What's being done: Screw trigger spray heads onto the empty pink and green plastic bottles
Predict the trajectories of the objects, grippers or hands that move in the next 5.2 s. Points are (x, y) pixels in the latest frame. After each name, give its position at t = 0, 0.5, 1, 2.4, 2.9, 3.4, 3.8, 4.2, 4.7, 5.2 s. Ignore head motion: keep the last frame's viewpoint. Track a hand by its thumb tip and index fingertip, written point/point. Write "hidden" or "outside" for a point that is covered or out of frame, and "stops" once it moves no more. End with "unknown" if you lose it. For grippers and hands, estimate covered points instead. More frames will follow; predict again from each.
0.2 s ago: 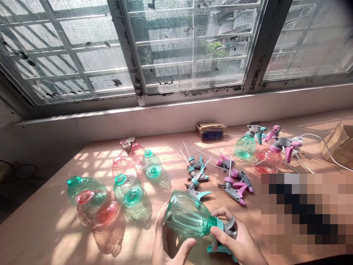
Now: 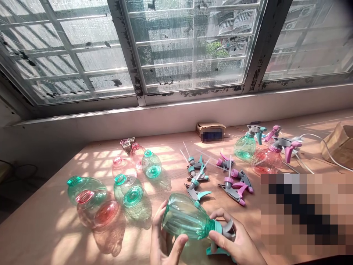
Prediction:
green plastic bottle: (186, 217) (186, 214) (191, 212) (185, 264) (205, 234) (223, 206) (238, 152) (237, 153) (235, 159) (237, 157)
teal and grey trigger spray head: (224, 236) (225, 235) (227, 234) hidden hidden (271, 204) (237, 138) (235, 140) (245, 140) (249, 139)
left hand: (181, 231)/(165, 209) (182, 232)/(165, 206) (184, 228)/(169, 205) outside/(172, 231) unknown
right hand: (209, 231)/(210, 223) (208, 235)/(210, 224) (215, 224)/(214, 219) unknown

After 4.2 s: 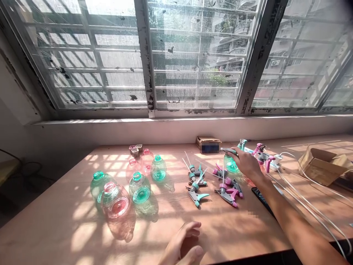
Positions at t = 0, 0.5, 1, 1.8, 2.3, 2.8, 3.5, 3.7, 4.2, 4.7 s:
teal and grey trigger spray head: (230, 152) (237, 152) stops
green plastic bottle: (140, 189) (140, 189) (140, 189) (154, 193) (185, 207) (200, 208) (186, 214) (186, 212) (183, 208) (188, 206)
teal and grey trigger spray head: (196, 197) (196, 197) (196, 197) (207, 198) hidden hidden (219, 224) (219, 224) (219, 224) (220, 221)
left hand: (199, 249)/(199, 226) (199, 248)/(199, 227) (175, 209)/(174, 218) (161, 187)/(145, 179) (189, 209)/(177, 194) (196, 217)/(197, 198) (193, 213)/(169, 200) (194, 212)/(170, 199) (186, 200)/(172, 200) (193, 215)/(176, 195)
right hand: (229, 155)/(231, 151) (235, 150)/(241, 144) (217, 210)/(215, 204) (209, 206)/(209, 203) unknown

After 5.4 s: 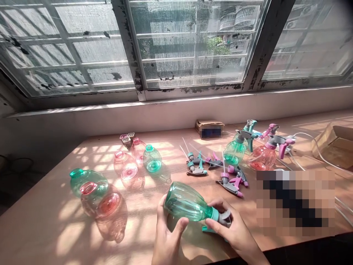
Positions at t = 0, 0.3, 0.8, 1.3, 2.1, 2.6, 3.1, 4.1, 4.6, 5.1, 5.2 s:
green plastic bottle: (186, 203) (191, 200) (185, 202) (187, 202) (191, 198) (190, 197) (189, 198) (186, 204) (186, 204) (176, 198) (175, 197)
teal and grey trigger spray head: (222, 219) (227, 214) (222, 215) (223, 217) (227, 213) (226, 212) (225, 211) (226, 218) (221, 220) (207, 222) (211, 227)
left hand: (183, 213)/(169, 194) (188, 212)/(173, 193) (184, 209)/(169, 194) (187, 211)/(171, 193) (187, 210)/(173, 190) (187, 211)/(172, 191) (186, 209)/(171, 193) (185, 205)/(166, 189) (186, 206)/(169, 188) (175, 200)/(163, 190) (172, 198)/(165, 193)
right hand: (207, 218)/(208, 212) (212, 207)/(212, 200) (207, 214)/(205, 207) (210, 213)/(208, 208) (212, 206)/(212, 201) (212, 206)/(211, 202) (211, 205)/(210, 201) (243, 176)/(253, 171) (216, 230)/(215, 209) (201, 210)/(206, 210) (203, 202)/(209, 215)

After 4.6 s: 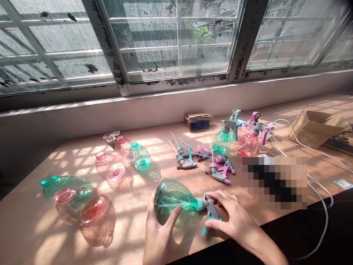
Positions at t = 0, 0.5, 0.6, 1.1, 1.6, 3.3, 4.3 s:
green plastic bottle: (175, 200) (165, 195) (164, 194) (169, 191) (171, 193) hidden (172, 192)
teal and grey trigger spray head: (211, 210) (197, 215) (200, 219) (204, 205) stops
left hand: (176, 203)/(158, 186) (163, 198)/(152, 189) (160, 197)/(154, 192) (168, 198)/(155, 188) (171, 201)/(156, 187) unknown
right hand: (206, 220)/(205, 200) (190, 204)/(195, 203) (191, 196)/(198, 207) (193, 193)/(198, 182) (196, 195)/(199, 183) (193, 199)/(194, 195) (191, 199)/(194, 195)

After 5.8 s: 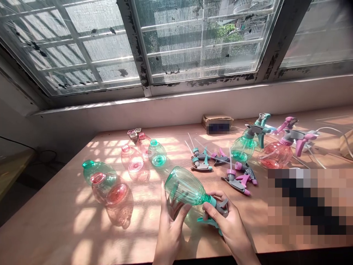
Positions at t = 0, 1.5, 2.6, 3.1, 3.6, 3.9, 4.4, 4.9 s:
green plastic bottle: (185, 187) (183, 187) (181, 190) (184, 188) (180, 193) (182, 189) (182, 190) (185, 188)
left hand: (185, 200)/(164, 181) (182, 198)/(162, 181) (183, 201)/(162, 184) (185, 199)/(167, 180) (183, 203)/(160, 186) (183, 199)/(164, 182) (179, 200)/(163, 189) (176, 198)/(161, 185)
right hand: (204, 202)/(206, 197) (202, 203)/(205, 198) (200, 208)/(203, 202) (202, 204)/(204, 201) (198, 209)/(201, 203) (201, 206)/(203, 201) stops

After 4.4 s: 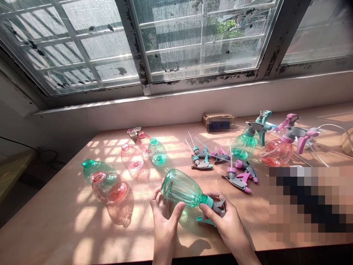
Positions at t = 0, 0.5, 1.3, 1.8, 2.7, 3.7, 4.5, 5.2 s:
left hand: (179, 198)/(163, 188) (176, 197)/(161, 184) (172, 195)/(162, 185) (174, 194)/(164, 183) (178, 195)/(163, 183) (183, 199)/(167, 181) (175, 195)/(164, 181) (179, 195)/(164, 180)

